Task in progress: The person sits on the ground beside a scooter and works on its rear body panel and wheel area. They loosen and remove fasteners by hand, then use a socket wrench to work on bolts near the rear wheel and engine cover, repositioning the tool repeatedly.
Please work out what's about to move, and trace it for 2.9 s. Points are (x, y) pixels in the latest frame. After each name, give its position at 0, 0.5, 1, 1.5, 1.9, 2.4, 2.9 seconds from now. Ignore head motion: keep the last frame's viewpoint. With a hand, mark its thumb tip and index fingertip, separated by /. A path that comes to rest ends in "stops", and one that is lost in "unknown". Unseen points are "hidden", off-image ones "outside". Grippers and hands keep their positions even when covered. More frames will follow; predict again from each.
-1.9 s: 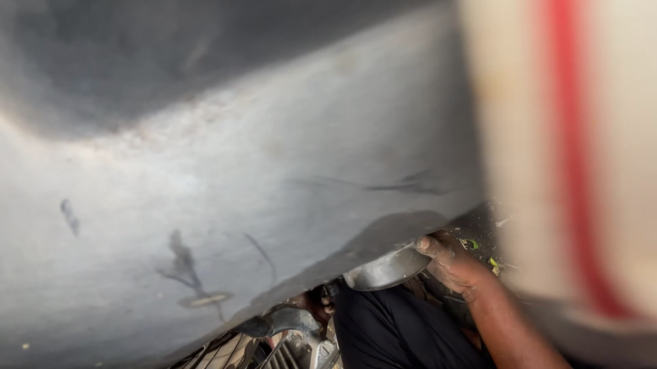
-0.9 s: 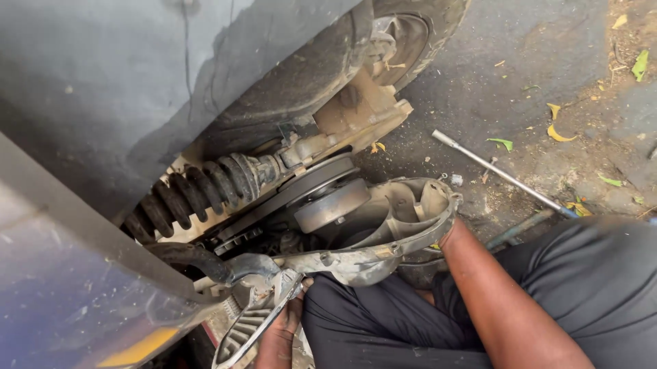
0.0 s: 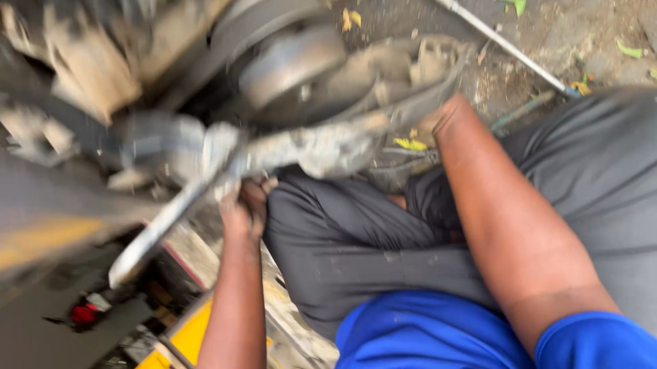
grey metal transmission cover with footrest: (328, 138) (303, 139) (288, 117) (284, 85) (276, 67) (285, 64) (282, 61)
left hand: (231, 176)/(239, 160) (252, 167)/(256, 153) (238, 145)/(254, 133) (211, 146)/(243, 145) (196, 150)/(231, 142) (198, 147)/(232, 136) (197, 151)/(227, 139)
right hand: (397, 106)/(385, 84) (399, 132)/(396, 107) (369, 68)/(358, 64) (346, 61)/(367, 29) (334, 11)/(343, 29) (341, 9)/(348, 26) (334, 19)/(362, 21)

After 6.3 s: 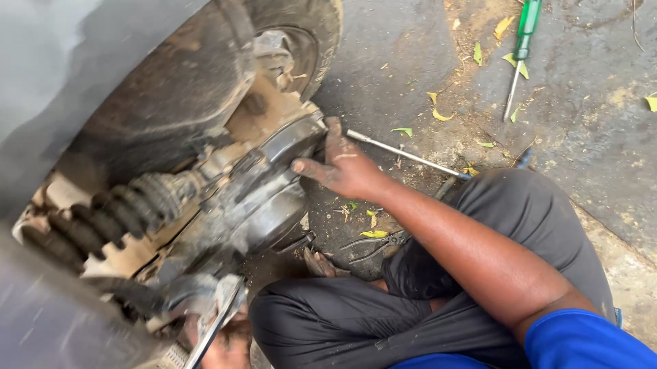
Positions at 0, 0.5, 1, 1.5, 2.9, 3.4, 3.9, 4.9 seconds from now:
grey metal transmission cover with footrest: (246, 210) (266, 204) (254, 214) (263, 202) (215, 348) (215, 348) (215, 348) (263, 171)
right hand: (298, 167)/(340, 117) (325, 166)/(346, 144) (309, 185)/(329, 143) (357, 203)/(386, 164) outside unknown

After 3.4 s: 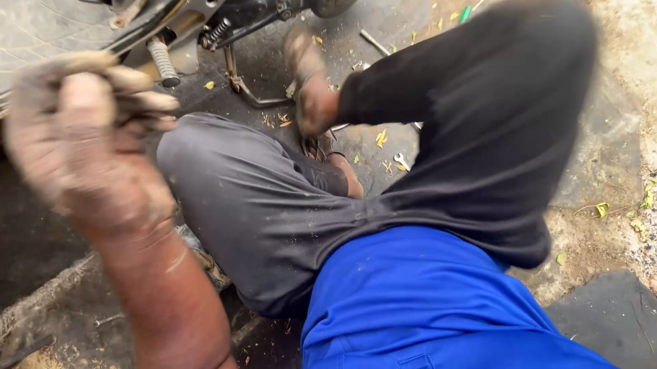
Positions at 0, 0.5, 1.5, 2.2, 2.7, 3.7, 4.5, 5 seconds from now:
grey metal transmission cover with footrest: (293, 7) (293, 7) outside outside outside outside stops
left hand: (65, 83)/(84, 73) outside (297, 17)/(309, 22) outside/(318, 2) (303, 14)/(312, 16) (306, 4)/(311, 5) stops

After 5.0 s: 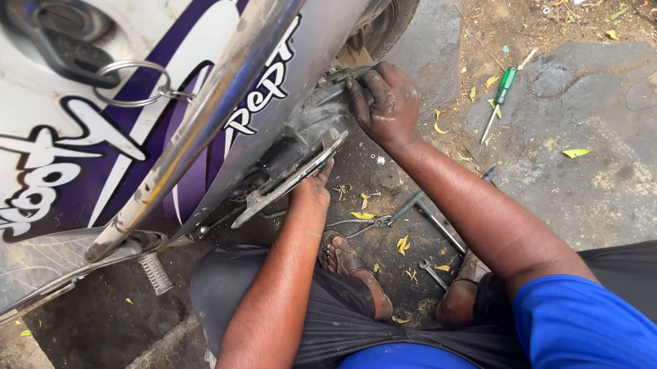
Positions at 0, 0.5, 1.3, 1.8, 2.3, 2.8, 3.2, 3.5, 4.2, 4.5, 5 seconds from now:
grey metal transmission cover with footrest: (308, 131) (310, 131) (312, 130) (313, 129) (312, 126) (315, 128) (320, 121) (326, 120) (298, 140) stops
blue-handled T socket wrench: (490, 173) (490, 173) (490, 173) (490, 173) (490, 173) (490, 173) (426, 159) (432, 163) (422, 231) (413, 234) (421, 254)
left hand: (302, 149)/(310, 145) (305, 150)/(311, 147) (303, 149)/(308, 146) (301, 149)/(307, 146) (303, 149)/(309, 146) (303, 148)/(311, 145) (309, 148)/(319, 145) (318, 155)/(320, 155) (394, 138)/(397, 138) (383, 140)/(385, 130) (383, 155)/(390, 144)
right hand: (350, 83)/(363, 84) (350, 83)/(362, 82) (350, 84)/(362, 82) (349, 83)/(360, 80) (349, 80)/(362, 79) (378, 75)/(386, 76) (451, 188)/(456, 181) (464, 190)/(466, 184) (435, 283)/(449, 249) (428, 277)/(437, 245) (436, 276)/(439, 246)

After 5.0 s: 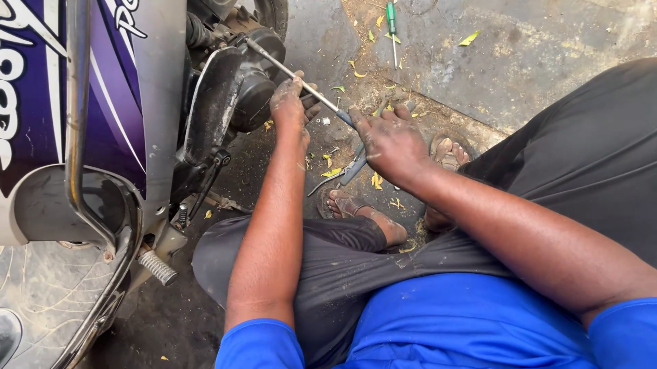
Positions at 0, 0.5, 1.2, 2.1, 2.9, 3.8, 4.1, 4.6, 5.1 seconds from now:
left hand: (295, 80)/(299, 72) (324, 82)/(332, 85) (307, 76)/(313, 82) (297, 77)/(301, 83) (292, 75)/(298, 83) (300, 74)/(305, 80) stops
right hand: (365, 136)/(353, 110) (385, 97)/(396, 103) (385, 175)/(383, 146) (364, 201)/(374, 184) (365, 196)/(359, 167) (376, 145)/(372, 154) (368, 156)/(386, 137) (376, 142)/(401, 124) (382, 128)/(408, 104)

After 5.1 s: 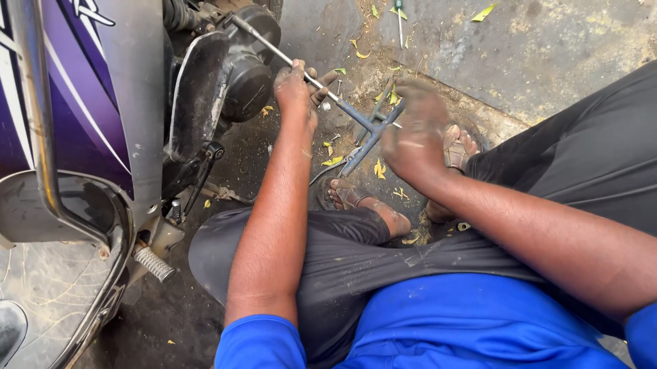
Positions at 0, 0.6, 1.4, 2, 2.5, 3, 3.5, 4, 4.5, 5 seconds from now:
blue-handled T socket wrench: (323, 89) (327, 91) (324, 138) (324, 140) (320, 149) (319, 149) (309, 164) stops
small steel bolt: (335, 137) hidden hidden hidden hidden hidden (214, 44) stops
left hand: (296, 58)/(303, 64) (334, 86)/(330, 96) (328, 132)/(322, 130) (326, 146)/(326, 132) (321, 148)/(322, 137) (318, 151)/(320, 131) (313, 164)/(316, 145) (314, 159)/(317, 140) stops
right hand: (385, 119)/(414, 92) (378, 159)/(370, 144) (339, 126)/(338, 126) (242, 53)/(236, 49) (224, 68)/(211, 57) (218, 72)/(207, 58) (207, 67)/(205, 47) (200, 62)/(203, 43) (202, 59)/(203, 46) (201, 59)/(201, 41)

